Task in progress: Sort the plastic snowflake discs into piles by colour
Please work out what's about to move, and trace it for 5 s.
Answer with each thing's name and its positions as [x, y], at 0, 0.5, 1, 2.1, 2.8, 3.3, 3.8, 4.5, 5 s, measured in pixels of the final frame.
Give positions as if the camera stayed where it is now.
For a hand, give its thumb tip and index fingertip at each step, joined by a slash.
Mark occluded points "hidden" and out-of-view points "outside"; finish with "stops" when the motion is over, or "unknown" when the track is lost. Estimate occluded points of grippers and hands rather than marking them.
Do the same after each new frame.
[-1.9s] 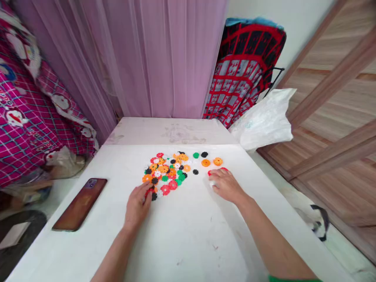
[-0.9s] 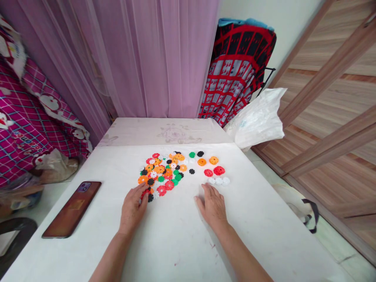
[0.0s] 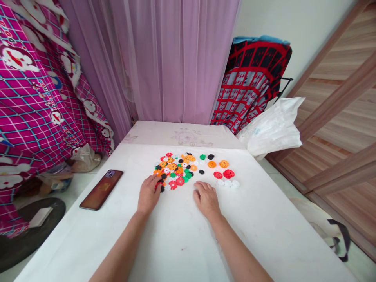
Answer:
red snowflake disc: [180, 181] [180, 181] [180, 181] [183, 179] [196, 171] [223, 174] [226, 172] hidden hidden
red snowflake disc: [173, 185] [173, 185] [173, 185] [173, 185] [173, 185] [173, 185] [173, 185] [177, 180] [190, 175]
left hand: [159, 184]/[162, 178] [164, 194]/[161, 181] [177, 187]/[173, 174] [160, 169]/[159, 163] stops
right hand: [197, 191]/[193, 185] [196, 191]/[193, 185] [189, 184]/[186, 179] [183, 182]/[182, 176] [196, 174]/[198, 168] [219, 175]/[220, 169] [224, 171]/[221, 167] [178, 184]/[175, 178] [190, 178]/[190, 168]

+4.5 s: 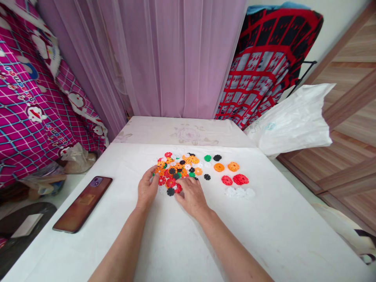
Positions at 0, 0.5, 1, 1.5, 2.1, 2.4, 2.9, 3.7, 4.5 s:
red snowflake disc: [178, 188] [193, 182] [233, 179] [237, 178] hidden hidden hidden hidden hidden
red snowflake disc: [170, 183] [170, 183] [170, 183] [170, 183] [170, 183] [170, 183] [172, 183] [233, 179] hidden
right hand: [178, 192]/[175, 184] [193, 185]/[193, 173] [229, 179]/[230, 169] [234, 177]/[232, 169] [199, 183]/[194, 184] [175, 187]/[172, 182] [173, 185]/[170, 177] [231, 180]/[229, 168] [214, 178]/[208, 174]

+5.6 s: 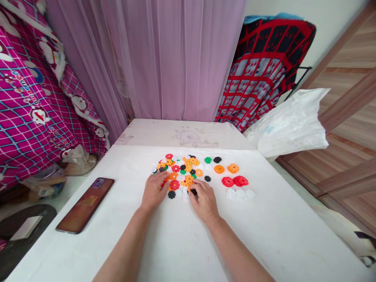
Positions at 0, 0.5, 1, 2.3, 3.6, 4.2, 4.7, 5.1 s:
orange snowflake disc: hidden [201, 192] [202, 192] [204, 193] [219, 167] [246, 168] [233, 167] hidden
black snowflake disc: [194, 192] [204, 197] [207, 197] [189, 202] stops
red snowflake disc: [175, 185] [178, 196] [178, 204] hidden [176, 201] stops
left hand: [168, 181]/[171, 176] [173, 196]/[177, 189] [175, 208]/[179, 200] [183, 202]/[184, 193] [172, 196]/[176, 190] stops
right hand: [192, 192]/[189, 190] [202, 196]/[200, 194] [205, 196]/[202, 191] [203, 195]/[205, 192] [219, 168]/[224, 159] [246, 166]/[242, 161] [242, 169]/[239, 163] [235, 166]/[231, 165]

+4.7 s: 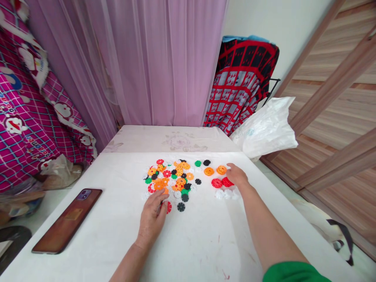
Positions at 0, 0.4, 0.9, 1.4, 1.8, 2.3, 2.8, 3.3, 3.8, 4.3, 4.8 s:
orange snowflake disc: [190, 176] [190, 176] [190, 176] [189, 176] [188, 176] [212, 167] [208, 170] [208, 171] [208, 171] [208, 171] hidden
orange snowflake disc: hidden hidden hidden hidden hidden hidden hidden hidden [180, 180] [176, 182] [190, 171]
left hand: [165, 202]/[169, 196] [164, 202]/[169, 196] [165, 202]/[169, 196] [165, 201]/[169, 196] [164, 200]/[168, 195] [160, 198]/[164, 193] [159, 197]/[163, 193] stops
right hand: [230, 170]/[227, 165] [224, 168]/[219, 167] [219, 170]/[215, 170] [190, 179]/[189, 174] [189, 180]/[190, 171] [212, 169]/[214, 160] [210, 171]/[210, 161] [184, 184]/[182, 179] [179, 185]/[179, 175] [175, 186]/[175, 177] [190, 175]/[190, 167]

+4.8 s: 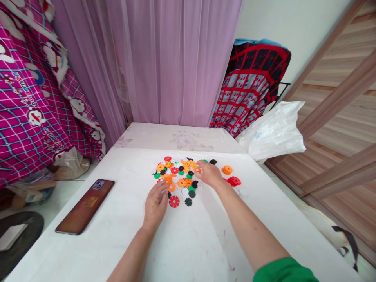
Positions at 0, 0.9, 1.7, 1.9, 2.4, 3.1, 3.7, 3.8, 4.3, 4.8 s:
orange snowflake disc: [197, 168] [213, 170] [215, 170] [215, 170] hidden hidden hidden hidden hidden hidden
orange snowflake disc: [182, 183] [182, 183] [182, 184] [181, 184] [216, 167] [214, 169] [215, 169] [215, 169] [215, 169] hidden
orange snowflake disc: hidden hidden hidden hidden [187, 184] [187, 184] [187, 184] [187, 184] [186, 186] [208, 169]
right hand: [197, 173]/[196, 166] [213, 171]/[209, 167] [181, 189]/[179, 181] [181, 188]/[178, 178] [217, 169]/[217, 160] [216, 170]/[215, 163] [194, 188]/[192, 189] [194, 188]/[193, 187] [189, 190]/[187, 187] [208, 174]/[207, 167]

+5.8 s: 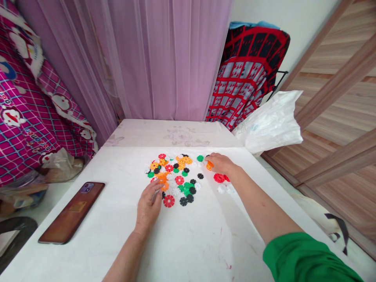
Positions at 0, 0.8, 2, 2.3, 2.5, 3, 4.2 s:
right hand: [214, 166]/[205, 162] [217, 155]/[214, 153] [217, 156]/[213, 154] [216, 157]/[216, 158] [215, 160]/[213, 158] [219, 156]/[219, 159] [211, 160]/[204, 158]

